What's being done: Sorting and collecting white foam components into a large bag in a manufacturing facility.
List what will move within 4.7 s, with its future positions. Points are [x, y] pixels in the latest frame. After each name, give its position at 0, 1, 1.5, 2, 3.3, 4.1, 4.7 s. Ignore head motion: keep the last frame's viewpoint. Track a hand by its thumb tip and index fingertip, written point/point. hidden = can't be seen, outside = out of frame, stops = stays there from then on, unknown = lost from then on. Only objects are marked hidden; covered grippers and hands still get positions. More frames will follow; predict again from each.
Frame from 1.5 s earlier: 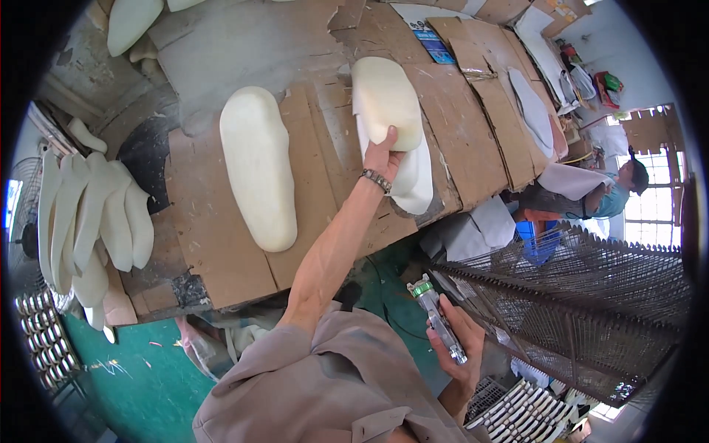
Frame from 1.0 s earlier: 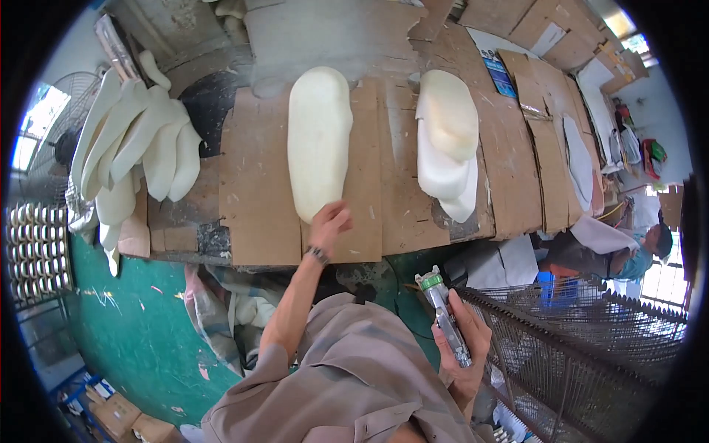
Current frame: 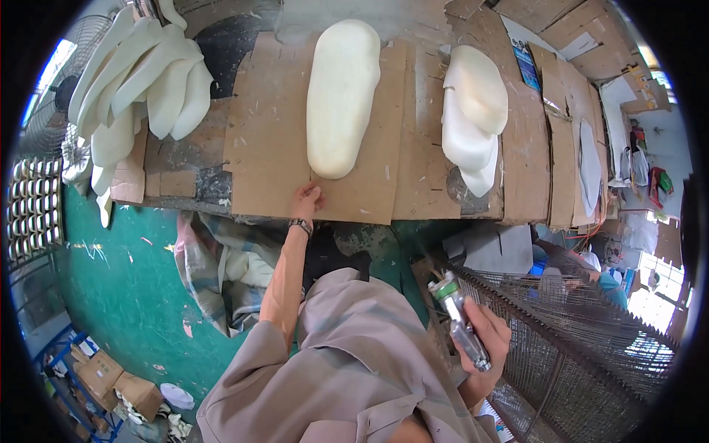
metal spray gun with green ring: [459, 320] [495, 302] [462, 266] [470, 208] [426, 149] [407, 123] [396, 113]
white foam seat pad: [342, 97] [343, 97] [346, 97] [342, 49] outside outside outside
left hand: [318, 187]/[315, 183] [326, 166]/[323, 164] [324, 156]/[325, 147] [307, 161]/[317, 135] outside unknown
right hand: [454, 334]/[465, 300] [481, 312]/[506, 279] [455, 291]/[476, 250] [452, 237]/[473, 201] [414, 188]/[426, 151] [401, 163]/[408, 129] [394, 146]/[400, 121]

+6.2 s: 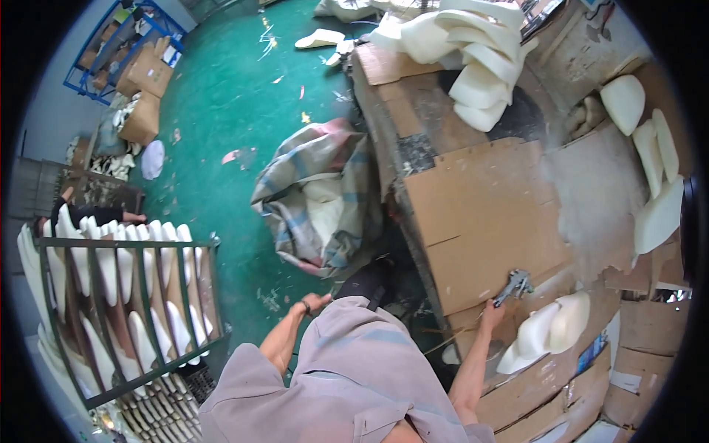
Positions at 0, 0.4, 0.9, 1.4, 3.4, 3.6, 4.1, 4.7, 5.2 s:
large striped woven bag: [316, 197] [316, 197] [316, 197] [316, 197] [296, 168] [295, 161] [294, 158] [290, 166] [303, 193]
small white foam piece: hidden hidden hidden hidden [305, 196] [298, 170] hidden hidden hidden
left hand: [334, 294]/[323, 308] [290, 298]/[302, 320] [272, 258]/[272, 253] [306, 254]/[307, 252] [307, 258]/[310, 260] [295, 254]/[298, 255] [292, 278]/[294, 278] [306, 223]/[306, 220] [300, 260]/[303, 252]
right hand: [491, 299]/[497, 299] [460, 298]/[477, 295] [342, 284]/[348, 275] [322, 208]/[318, 202] [310, 194]/[314, 195] [307, 168]/[310, 173] [319, 48]/[323, 43] [328, 232]/[328, 231] [382, 229]/[384, 231]

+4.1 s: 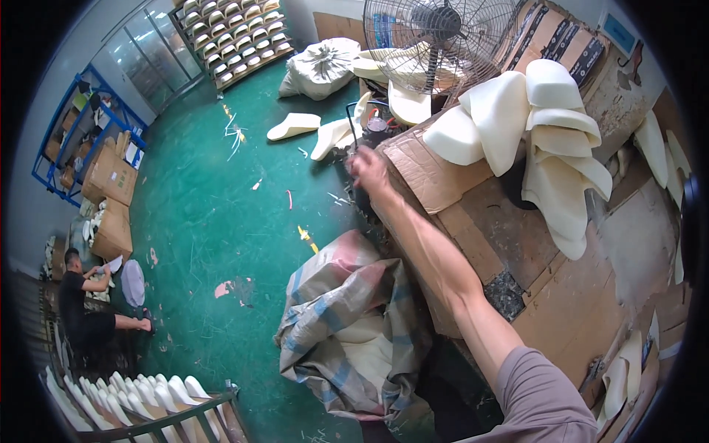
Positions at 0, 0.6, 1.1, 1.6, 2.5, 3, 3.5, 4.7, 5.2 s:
large striped woven bag: [349, 327] [341, 332] [360, 353] [360, 362] [386, 344] stops
stack of white foam seat pads: [371, 360] [371, 360] [371, 360] [371, 360] [363, 378] [342, 370] [329, 374] [602, 380] [635, 323]
left hand: [371, 442]/[372, 439] [364, 376]/[360, 371] [360, 408]/[360, 398] [372, 405]/[373, 402] [355, 406]/[360, 401] [324, 395]/[334, 390] [309, 392]/[317, 384] outside/[491, 431] [608, 396]/[619, 340]
right hand: [354, 160]/[353, 149] [394, 381]/[393, 379] [441, 350]/[442, 350] [413, 392]/[416, 391] [389, 391]/[398, 382] [354, 386]/[361, 364] [335, 388]/[344, 370] outside/[556, 434] [588, 387]/[581, 372]

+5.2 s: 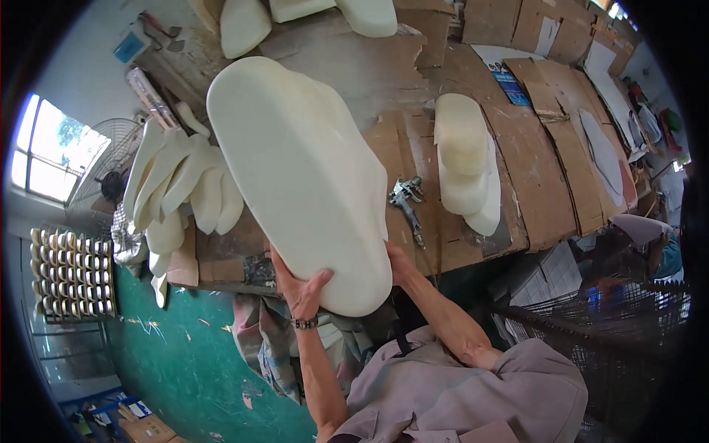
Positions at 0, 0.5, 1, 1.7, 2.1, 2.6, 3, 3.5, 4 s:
metal spray gun with green ring: [408, 205] [404, 194] [434, 221] [439, 318] [456, 364] [478, 373] [488, 377] [493, 389] [498, 398]
stack of white foam seat pads: [305, 183] [334, 174] [333, 181] [341, 182] stops
left hand: [333, 270]/[276, 238] [345, 221]/[307, 204] [354, 228]/[310, 208] [365, 247]/[322, 231] [355, 246]/[327, 235] [354, 245]/[326, 234] [336, 260]/[341, 253] [339, 270]/[343, 261] [339, 265]/[340, 256]
right hand: [378, 239]/[360, 236] [405, 220]/[410, 202] [433, 235]/[439, 234] [434, 336]/[452, 289] [449, 365]/[465, 330] [464, 374]/[489, 338] [480, 379]/[499, 345] [487, 393]/[501, 362] [494, 406]/[504, 376]

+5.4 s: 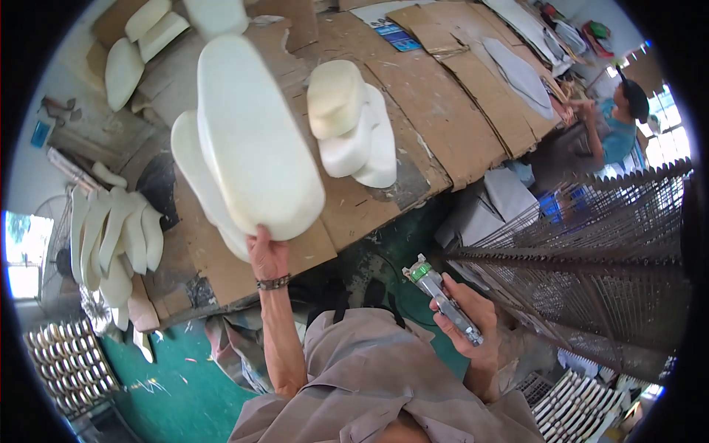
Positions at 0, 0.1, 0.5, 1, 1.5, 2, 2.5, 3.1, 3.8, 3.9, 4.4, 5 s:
metal spray gun with green ring: [442, 298] [449, 298] [467, 320] [451, 327] [376, 317] [356, 328] [409, 325] [452, 341] [463, 327] [461, 314] [436, 301] [472, 319]
white foam seat pad: [257, 138] [305, 104] [438, 122] [423, 143] stops
white foam seat pad: [202, 177] [202, 177] [202, 177] [202, 177] [202, 177] [202, 177] [202, 177] [202, 177] [219, 217] [215, 209] [223, 191] [428, 105]
left hand: [259, 227]/[255, 209] [300, 197]/[296, 177] [438, 153]/[436, 147] [385, 221]/[383, 215] [267, 272]/[264, 268] [305, 320]/[307, 321] [304, 314]/[303, 311] [311, 324]/[308, 320] [264, 248]/[251, 251] [269, 247]/[250, 254] [257, 243]/[240, 234] [433, 164]/[419, 143]
right hand: [436, 313]/[444, 275] [443, 314]/[453, 277] [457, 331]/[475, 300] [446, 339]/[455, 304] [373, 329]/[368, 293] [357, 337]/[357, 299] [408, 334]/[407, 300] [452, 355]/[446, 327] [462, 341]/[462, 307] [455, 325]/[460, 289] [436, 313]/[438, 275] [469, 332]/[478, 300]

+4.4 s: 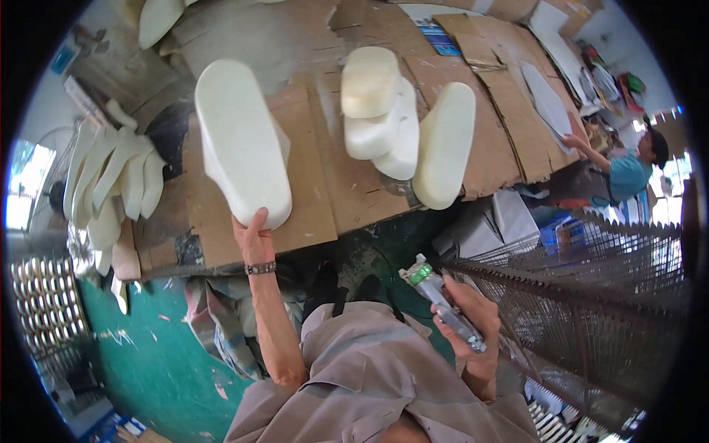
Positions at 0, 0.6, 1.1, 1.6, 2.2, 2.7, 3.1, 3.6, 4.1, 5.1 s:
metal spray gun with green ring: [442, 301] [469, 327] [459, 328] [397, 323] [382, 327] [410, 345] [422, 354] [443, 364] [466, 343] [450, 326]
white foam seat pad: [243, 143] [458, 109] [444, 119] [444, 119] [444, 119] [444, 119] [444, 119] [444, 119] [444, 119] hidden
white foam seat pad: hidden [249, 149] [249, 149] [249, 149] [249, 149] [249, 149] [249, 149] [249, 149] [254, 145] [450, 117]
left hand: [260, 209]/[245, 197] [454, 167]/[444, 144] [421, 209]/[419, 204] [255, 231]/[254, 230] [280, 262]/[282, 259] [290, 322]/[292, 321] [295, 306]/[296, 303] [259, 241]/[259, 236] [255, 216]/[254, 208] [432, 157]/[432, 152]
right hand: [439, 314]/[449, 275] [462, 341]/[479, 310] [455, 343]/[468, 309] [400, 332]/[399, 295] [383, 334]/[390, 295] [410, 354]/[414, 322] [421, 366]/[424, 332] [447, 374]/[444, 346] [461, 352]/[471, 321] [446, 343]/[462, 304]

